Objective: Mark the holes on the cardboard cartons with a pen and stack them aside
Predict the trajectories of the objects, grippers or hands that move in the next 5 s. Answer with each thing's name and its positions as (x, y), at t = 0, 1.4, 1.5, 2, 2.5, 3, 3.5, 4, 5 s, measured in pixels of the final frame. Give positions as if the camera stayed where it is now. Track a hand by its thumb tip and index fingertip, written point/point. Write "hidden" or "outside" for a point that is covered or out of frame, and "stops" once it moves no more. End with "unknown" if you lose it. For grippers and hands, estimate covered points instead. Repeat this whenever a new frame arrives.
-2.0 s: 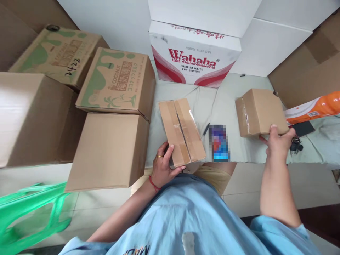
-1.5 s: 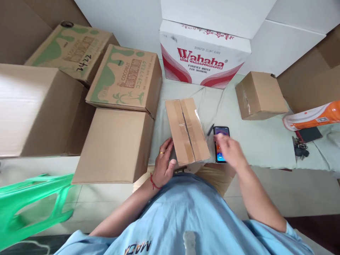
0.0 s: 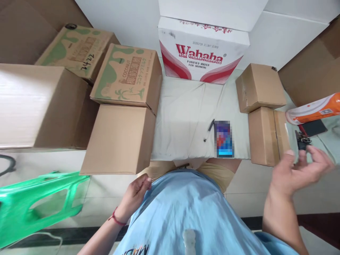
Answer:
plain oblong brown carton with a corner hole: (120, 140) (162, 143) (166, 138) (190, 123) (179, 112) (172, 117) (180, 131) (189, 134) (182, 125)
left hand: (152, 177)/(148, 191) (136, 161)/(138, 148) (140, 154)/(141, 140) (156, 148)/(156, 132) (128, 142)/(158, 136) (142, 138)/(149, 139) (154, 141)/(156, 142) unknown
right hand: (279, 151)/(298, 143) (224, 144)/(217, 132) (223, 145)/(215, 133) (223, 108)/(224, 99) (201, 136)/(198, 130) (207, 140)/(207, 129) (210, 144)/(209, 134) (213, 148)/(215, 139) (214, 159)/(214, 148)

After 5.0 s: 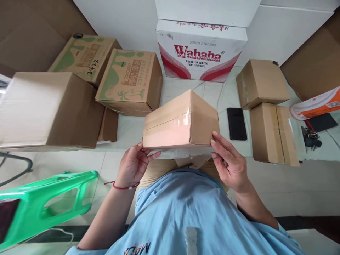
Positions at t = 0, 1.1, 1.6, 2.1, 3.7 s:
plain oblong brown carton with a corner hole: (182, 122) (185, 142) (187, 148) (198, 143) (181, 140)
left hand: (146, 142)/(147, 145) (131, 159)/(142, 141) (134, 159)/(142, 141) (157, 158)/(157, 134) (186, 179)/(169, 159)
right hand: (215, 155)/(212, 143) (220, 163)/(222, 147) (221, 140)/(219, 136) (240, 123)/(232, 125) (207, 129)/(209, 121)

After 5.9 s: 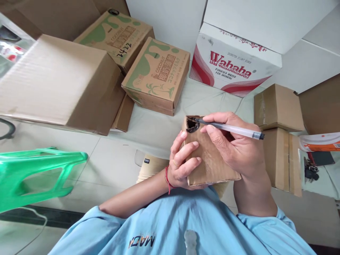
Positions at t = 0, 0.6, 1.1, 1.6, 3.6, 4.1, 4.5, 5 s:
plain oblong brown carton with a corner hole: hidden hidden (208, 147) (205, 146) hidden (228, 120) (225, 120) (182, 132)
black pen with a clear barrel: (231, 128) (239, 133) (288, 135) hidden hidden hidden hidden (220, 140)
black smartphone: (259, 145) (259, 145) (259, 145) (259, 145) (216, 150) (216, 148) (215, 151) (249, 143)
right hand: (208, 127)/(202, 123) (213, 131)/(209, 131) (266, 123)/(261, 115) (221, 146)/(217, 140) (206, 181)/(255, 161) (198, 180)/(250, 159) (196, 181)/(252, 162) (238, 150)/(260, 145)

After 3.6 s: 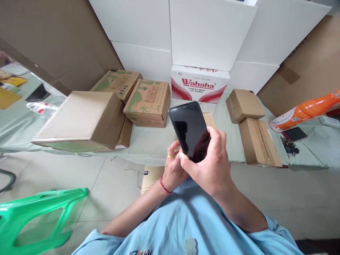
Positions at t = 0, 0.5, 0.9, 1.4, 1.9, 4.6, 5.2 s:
plain oblong brown carton with a corner hole: hidden (208, 120) (206, 121) (174, 138) (161, 141) (234, 100) (234, 100)
green-printed coconut carton without handwriting: (148, 103) (148, 103) (148, 103) (148, 103) (148, 103) (148, 103) (170, 100)
black smartphone: (190, 131) (190, 130) (190, 132) (229, 134) (220, 138) stops
right hand: (186, 150)/(206, 126) (181, 151)/(203, 126) (178, 150)/(203, 126) (221, 140)/(236, 132) (212, 134)/(220, 130) (205, 122)/(205, 121) (184, 123)/(189, 119)

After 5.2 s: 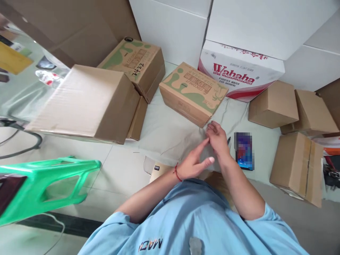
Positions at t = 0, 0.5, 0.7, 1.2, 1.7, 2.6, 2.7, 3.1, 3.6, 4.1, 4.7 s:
green-printed coconut carton without handwriting: (193, 93) (194, 93) (200, 102) (195, 114) (199, 132) (185, 121) (188, 123) (197, 137) (200, 138) (182, 124) (189, 134)
left hand: (208, 151)/(207, 139) (159, 93)/(164, 96) (162, 128)/(168, 119) (192, 175)/(182, 154) (156, 160)/(167, 150) (137, 143)/(147, 134) (137, 142)/(150, 133) (139, 158)/(149, 147) (160, 163)/(151, 144) (148, 148)/(145, 150) (129, 146)/(144, 147)
right hand: (206, 125)/(210, 119) (205, 122)/(209, 117) (223, 127)/(221, 127) (234, 145)/(227, 145) (247, 147)/(231, 142) (205, 176)/(222, 157) (212, 169)/(228, 149) (229, 165)/(237, 142) (227, 163)/(231, 145) (219, 167)/(218, 150) (223, 168)/(233, 143)

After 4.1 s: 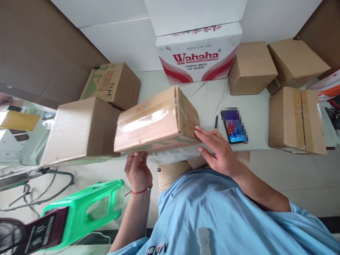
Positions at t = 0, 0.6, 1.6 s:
green-printed coconut carton without handwriting: (158, 121) (166, 127) (183, 117)
left hand: (138, 152)/(138, 155) (117, 155)/(131, 152) (178, 165)/(163, 142)
right hand: (200, 148)/(191, 132) (204, 147)/(204, 121) (218, 131)/(219, 116)

